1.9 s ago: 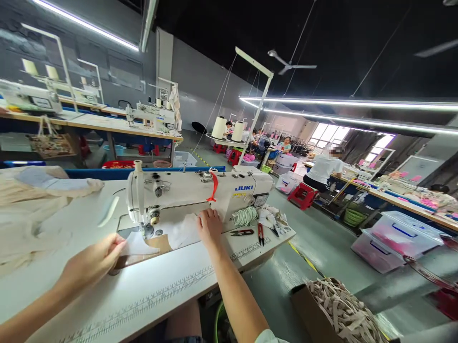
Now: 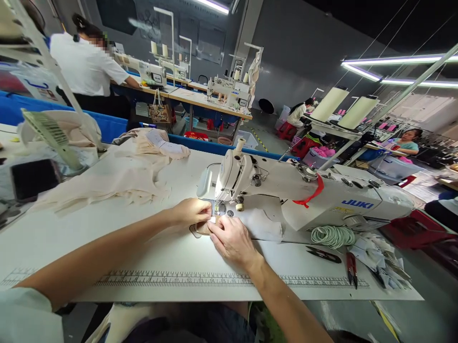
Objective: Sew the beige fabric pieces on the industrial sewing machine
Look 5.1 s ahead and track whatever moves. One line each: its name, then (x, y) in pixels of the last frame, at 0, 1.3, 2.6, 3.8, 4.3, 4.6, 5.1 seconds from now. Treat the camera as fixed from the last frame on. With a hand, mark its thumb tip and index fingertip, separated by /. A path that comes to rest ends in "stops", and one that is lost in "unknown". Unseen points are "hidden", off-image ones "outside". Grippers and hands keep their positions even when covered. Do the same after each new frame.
small white sheer fabric piece: (217, 221) (220, 220) (228, 211) (226, 210) hidden hidden hidden
beige fabric panel: (175, 221) (181, 223) (181, 223) (169, 215) (166, 229) (163, 241) (128, 237)
left hand: (209, 217)/(206, 220) (212, 216)/(211, 221) (212, 225)/(215, 221) (196, 206)/(198, 211) (202, 231)/(200, 232) (177, 219)/(183, 218) (149, 206)/(153, 204)
right hand: (212, 233)/(210, 230) (212, 230)/(213, 232) (233, 213)/(228, 215) (233, 210)/(229, 216) unknown

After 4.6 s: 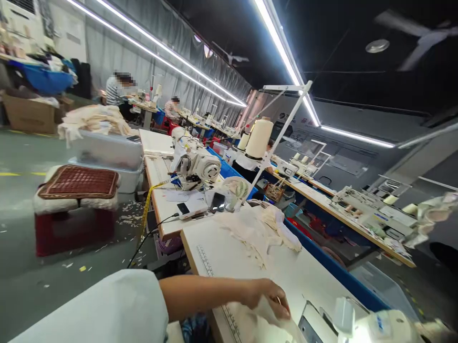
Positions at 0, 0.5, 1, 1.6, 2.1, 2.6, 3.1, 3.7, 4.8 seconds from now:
beige fabric panel: (265, 319) (264, 277) stops
beige fabric panel: hidden (240, 228) (241, 226) (247, 237) (262, 271) (284, 321) (279, 319) (281, 325) (282, 327)
left hand: (283, 312)/(286, 317) (256, 268)/(259, 269) (265, 259)/(261, 264) (267, 227)/(265, 224) (286, 293)/(276, 290) outside outside/(296, 336) outside outside

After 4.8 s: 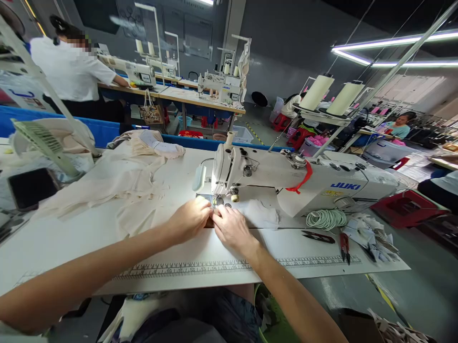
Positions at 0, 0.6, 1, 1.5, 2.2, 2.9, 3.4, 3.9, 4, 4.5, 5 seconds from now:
small white sheer fabric piece: (218, 211) (221, 205) (223, 206) (226, 204) (223, 206) outside hidden hidden hidden hidden hidden
beige fabric panel: (137, 217) (137, 217) (137, 217) (137, 217) (137, 217) outside hidden hidden hidden hidden hidden
beige fabric panel: (182, 221) (180, 220) (182, 219) (182, 219) (181, 214) outside hidden hidden hidden hidden hidden
left hand: (207, 214)/(209, 217) (208, 217)/(211, 218) (212, 215)/(209, 219) (211, 215)/(210, 219) (205, 201)/(207, 202) (72, 327)/(54, 339) unknown
right hand: (215, 221)/(214, 220) (228, 211)/(220, 208) (229, 211)/(222, 211) (230, 197)/(229, 207) (224, 206)/(221, 214) outside (201, 305)/(204, 302) (265, 214)/(263, 213) (261, 212)/(259, 212) stops

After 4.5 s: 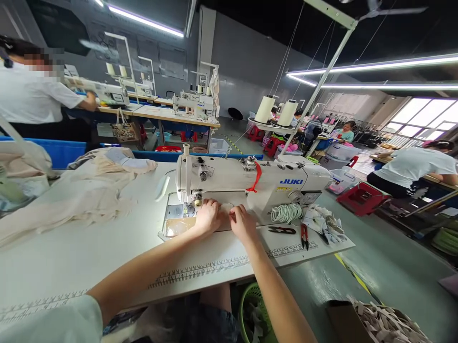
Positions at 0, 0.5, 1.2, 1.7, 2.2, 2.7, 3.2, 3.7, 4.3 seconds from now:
small white sheer fabric piece: (225, 213) (225, 213) (222, 214) (227, 215) (223, 217) (221, 217) (211, 217) (179, 223) (188, 218)
beige fabric panel: hidden hidden hidden hidden (62, 207) (60, 211) (88, 219) (130, 229) (146, 229)
left hand: (220, 213)/(220, 208) (220, 211)/(222, 208) (213, 204)/(216, 205) (214, 211)/(217, 214) (151, 214)/(154, 214) (120, 209)/(120, 208) (123, 203)/(124, 207) (171, 221)/(168, 224) (178, 219)/(174, 223)
right hand: (231, 215)/(230, 214) (232, 213)/(231, 213) (233, 214)/(231, 212) (240, 216)/(235, 209) (240, 214)/(236, 210) (238, 214)/(233, 212) (210, 224)/(203, 221) (178, 234)/(180, 231) (189, 227)/(188, 231)

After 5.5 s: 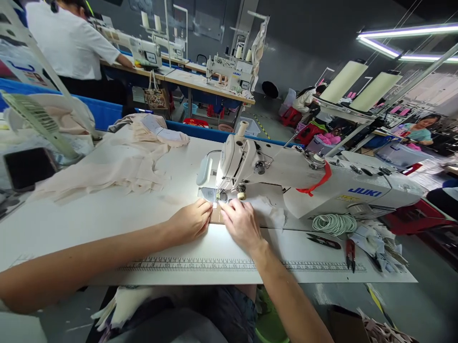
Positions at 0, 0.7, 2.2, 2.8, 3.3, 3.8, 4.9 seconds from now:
small white sheer fabric piece: (224, 206) (226, 202) (215, 208) (204, 207) (206, 210) (208, 215) (209, 214)
beige fabric panel: (179, 219) (183, 215) (178, 217) (166, 224) (160, 224) (138, 205) (138, 205)
left hand: (208, 218)/(212, 213) (214, 210)/(213, 211) (197, 200)/(190, 206) (179, 205)/(177, 214) (158, 203)/(155, 214) (148, 187)/(153, 187) unknown
right hand: (222, 211)/(219, 205) (230, 207)/(226, 204) (209, 213)/(211, 217) (196, 211)/(203, 216) (200, 204)/(199, 210) (217, 208)/(214, 212) (218, 224)/(208, 220)

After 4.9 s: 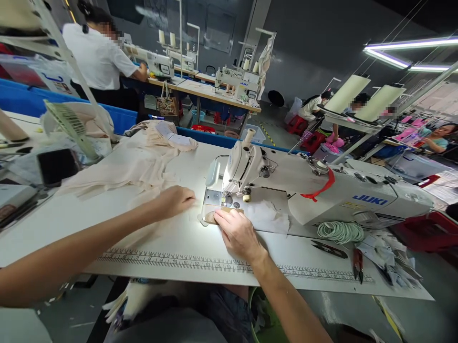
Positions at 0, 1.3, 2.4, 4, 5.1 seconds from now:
small white sheer fabric piece: (215, 215) (224, 210) (233, 204) (209, 206) outside
beige fabric panel: (147, 205) (147, 205) (147, 205) (147, 205) outside
beige fabric panel: hidden (187, 206) (190, 210) (185, 208) (20, 334)
right hand: (224, 225)/(214, 220) (227, 219)/(219, 212) (242, 212)/(232, 206) (196, 236)/(199, 215) outside

